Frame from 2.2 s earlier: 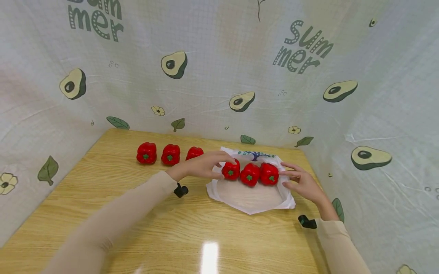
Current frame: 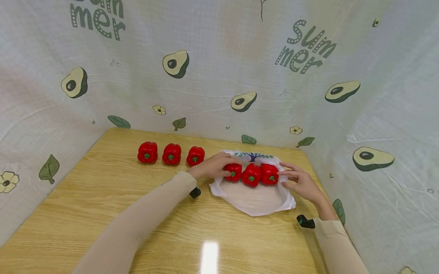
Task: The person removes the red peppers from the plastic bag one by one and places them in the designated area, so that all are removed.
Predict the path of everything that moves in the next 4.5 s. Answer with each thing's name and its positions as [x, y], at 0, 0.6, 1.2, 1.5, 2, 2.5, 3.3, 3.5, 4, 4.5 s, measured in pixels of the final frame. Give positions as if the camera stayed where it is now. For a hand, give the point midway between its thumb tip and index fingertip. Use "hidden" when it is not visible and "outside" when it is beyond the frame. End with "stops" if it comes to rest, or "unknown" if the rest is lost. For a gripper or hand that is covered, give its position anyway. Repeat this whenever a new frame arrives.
red bell pepper: [233, 172] [233, 172] [227, 166] [219, 164] [206, 168] [199, 172] [194, 177] stops
left hand: [238, 170] [238, 170] [231, 165] [222, 163] [208, 167] [201, 171] [196, 176] [195, 177] [196, 179] [195, 180]

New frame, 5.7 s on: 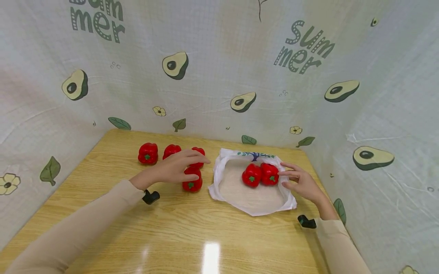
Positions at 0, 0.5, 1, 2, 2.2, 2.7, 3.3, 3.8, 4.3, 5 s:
red bell pepper: [251, 176] [251, 176] [251, 176] [251, 176] [252, 176] [252, 177] [252, 177] [247, 173] [231, 167] [198, 159]
left hand: [203, 171] [222, 173] [242, 176] [258, 177] [258, 177] [257, 178] [257, 179] [253, 174] [234, 168] [200, 161]

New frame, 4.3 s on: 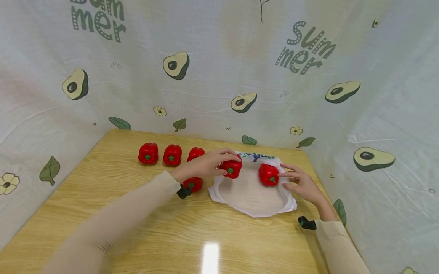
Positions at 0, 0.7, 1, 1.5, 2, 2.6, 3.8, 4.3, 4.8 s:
red bell pepper: [231, 167] [199, 160] [188, 161] [172, 165] [166, 175] stops
left hand: [235, 169] [201, 162] [188, 162] [171, 168] [165, 177] [165, 180] [163, 178] [168, 170] [205, 173]

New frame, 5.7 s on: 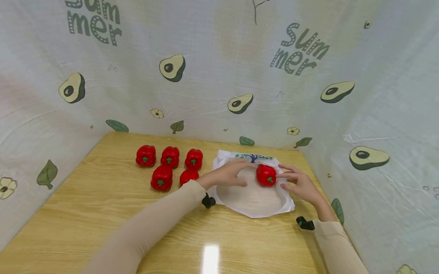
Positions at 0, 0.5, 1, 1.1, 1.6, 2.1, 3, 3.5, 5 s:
red bell pepper: [266, 176] [266, 176] [267, 176] [267, 176] [267, 177] [262, 178] [237, 175] [209, 169] [142, 164]
left hand: [254, 178] [265, 178] [271, 177] [272, 177] [271, 176] [267, 178] [239, 176] [210, 170] [139, 165]

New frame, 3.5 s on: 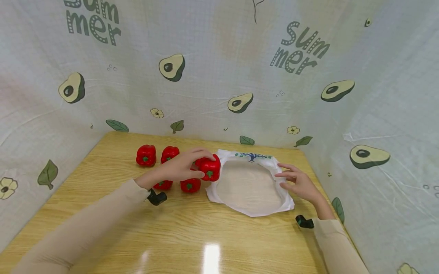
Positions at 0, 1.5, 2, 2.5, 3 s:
red bell pepper: [209, 168] [142, 164] [138, 171] [138, 176] [138, 177]
left hand: [210, 170] [140, 165] [136, 172] [137, 176] [136, 177]

